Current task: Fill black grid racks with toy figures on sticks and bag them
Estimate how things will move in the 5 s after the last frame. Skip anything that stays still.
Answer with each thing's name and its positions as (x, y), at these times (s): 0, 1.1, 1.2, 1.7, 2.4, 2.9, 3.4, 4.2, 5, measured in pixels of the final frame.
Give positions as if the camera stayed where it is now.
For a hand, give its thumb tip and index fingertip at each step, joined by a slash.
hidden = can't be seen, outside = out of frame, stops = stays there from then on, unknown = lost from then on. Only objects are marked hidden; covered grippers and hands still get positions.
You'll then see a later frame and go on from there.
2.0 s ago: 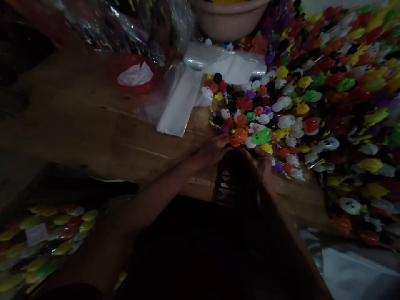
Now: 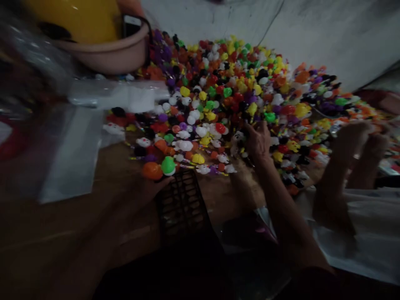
black grid rack: (181, 206) (182, 200) (182, 201) (184, 201) (184, 202) (175, 203) (171, 202) (170, 206) (170, 206)
white ghost stick toy: (238, 143) (200, 158) (201, 159) (188, 163) (175, 161) stops
white and orange stick toy: hidden hidden hidden hidden hidden hidden (216, 178) (200, 160) (191, 165)
left hand: (173, 175)/(163, 175) (174, 174)/(167, 164) (174, 175)/(167, 165) (175, 176)/(167, 168) (171, 178)/(161, 174) (167, 175)/(154, 171) (164, 177)/(159, 168) (166, 178)/(160, 167) (166, 178)/(159, 170)
right hand: (251, 133)/(246, 124) (193, 171)/(196, 173) (186, 169)/(190, 172) (179, 172)/(181, 171) (215, 163)/(211, 157) (208, 151)/(210, 153) (208, 180)/(210, 179) (189, 172)/(190, 172) (192, 176)/(191, 170)

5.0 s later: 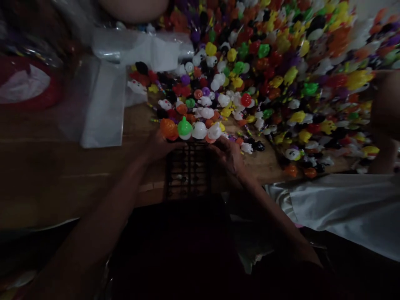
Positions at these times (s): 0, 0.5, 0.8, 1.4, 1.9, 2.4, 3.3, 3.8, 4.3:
black grid rack: (189, 170) (196, 168) (195, 164) (195, 165) (194, 165) (194, 166) (192, 169) (198, 168) (195, 167)
white and orange stick toy: (214, 132) (215, 122) stops
black figure stick toy: (259, 146) (238, 148) (218, 149) (203, 147) (196, 143) (187, 140) (171, 141) stops
white and orange cat stick toy: (223, 135) (223, 135) (223, 135) (223, 135) (223, 135) (223, 135) (223, 135) (223, 135) (216, 150)
left hand: (187, 144)/(179, 136) (188, 141)/(178, 136) (175, 143)/(176, 136) (176, 151)/(174, 136) (181, 154)/(180, 140) (181, 154)/(181, 140) (178, 152)/(174, 144) (179, 151)/(175, 139) (180, 155)/(172, 143)
right hand: (212, 144)/(210, 140) (246, 133)/(242, 134) (228, 149)/(231, 147) (213, 157)/(209, 154) (186, 152)/(186, 152) (177, 151)/(178, 154) (237, 143)/(234, 138) (240, 133)/(238, 132) (228, 159)/(229, 158)

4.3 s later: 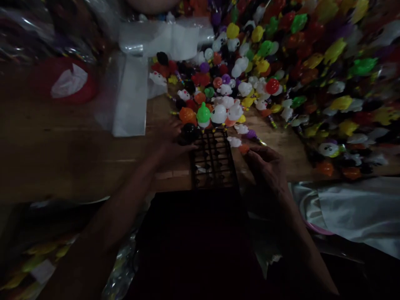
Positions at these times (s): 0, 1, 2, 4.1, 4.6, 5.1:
white and orange cat stick toy: (236, 142) (235, 134) (213, 128) (205, 126) stops
left hand: (198, 147)/(191, 134) (195, 144)/(194, 137) (196, 145)/(195, 136) (156, 114)/(152, 105) (156, 114)/(152, 104) (153, 112)/(145, 93)
right hand: (250, 152)/(249, 152) (223, 146)/(222, 147) (204, 139)/(205, 141) unknown

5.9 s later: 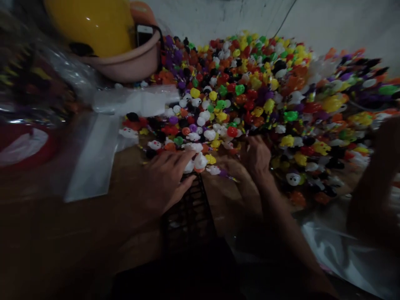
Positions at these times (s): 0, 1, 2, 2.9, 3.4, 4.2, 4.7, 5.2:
red figure stick toy: hidden (217, 192) (219, 206) (202, 174) (198, 177) (193, 174) stops
white and purple bear stick toy: (214, 170) (214, 170) (214, 170) (214, 170) (214, 170) (214, 170) (231, 175) (138, 225)
left hand: (189, 175)/(195, 153) (210, 213)/(212, 208) (208, 227)/(210, 223) (183, 163)/(192, 157) (184, 160)/(191, 153) (204, 182)/(213, 149) (216, 190)/(211, 170) (155, 236)/(153, 223)
right hand: (239, 144)/(238, 141) (211, 206)/(217, 188) (204, 229)/(204, 216) (188, 185)/(189, 181) (188, 186)/(190, 185) (225, 181)/(224, 177) (228, 199)/(229, 200) (161, 233)/(151, 240)

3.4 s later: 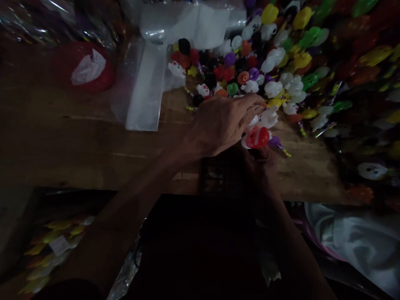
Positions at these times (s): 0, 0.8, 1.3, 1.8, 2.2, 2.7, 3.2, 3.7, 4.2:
black grid rack: (224, 169) (224, 169) (224, 169) (224, 169) (212, 171) (212, 175) (210, 176) (212, 173) (216, 173)
white and purple bear stick toy: (269, 136) (269, 136) (320, 146) (189, 169) (241, 149) (227, 144) (224, 146) (222, 151) hidden
left hand: (258, 109)/(261, 104) (270, 143)/(302, 101) (324, 151)/(315, 124) (204, 180)/(201, 169) (202, 162)/(205, 154) (204, 158)/(204, 154) (202, 159)/(201, 151) (200, 158)/(208, 148) (202, 162)/(209, 152)
right hand: (239, 145)/(239, 145) (280, 152)/(277, 149) (293, 171)/(290, 172) (210, 180)/(201, 182) (217, 157)/(219, 164) (211, 153)/(216, 162) (208, 151)/(213, 155) (216, 155)/(216, 160) unknown

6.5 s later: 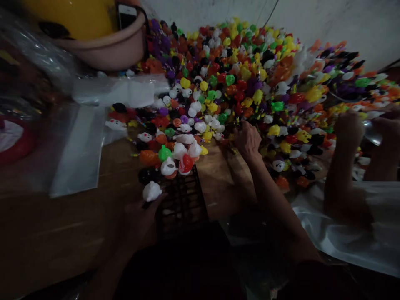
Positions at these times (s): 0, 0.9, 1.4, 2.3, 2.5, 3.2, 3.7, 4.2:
black grid rack: (181, 202) (188, 198) (186, 207) (184, 200) (185, 198) (182, 196) (174, 206) (178, 200)
white and purple bear stick toy: (152, 192) (152, 192) (152, 192) (152, 192) (152, 192) (152, 192) (152, 192) (145, 197)
white figure stick toy: hidden (212, 162) (218, 150) stops
yellow and purple stick toy: hidden hidden hidden (259, 113) (213, 190) (210, 173) (181, 176) (173, 179)
right hand: (237, 131)/(240, 126) (222, 175)/(220, 172) (260, 120)/(257, 122) (290, 113)/(296, 120) (232, 189)/(235, 189) (202, 190)/(201, 188) (170, 189)/(171, 189) (171, 192)/(169, 192)

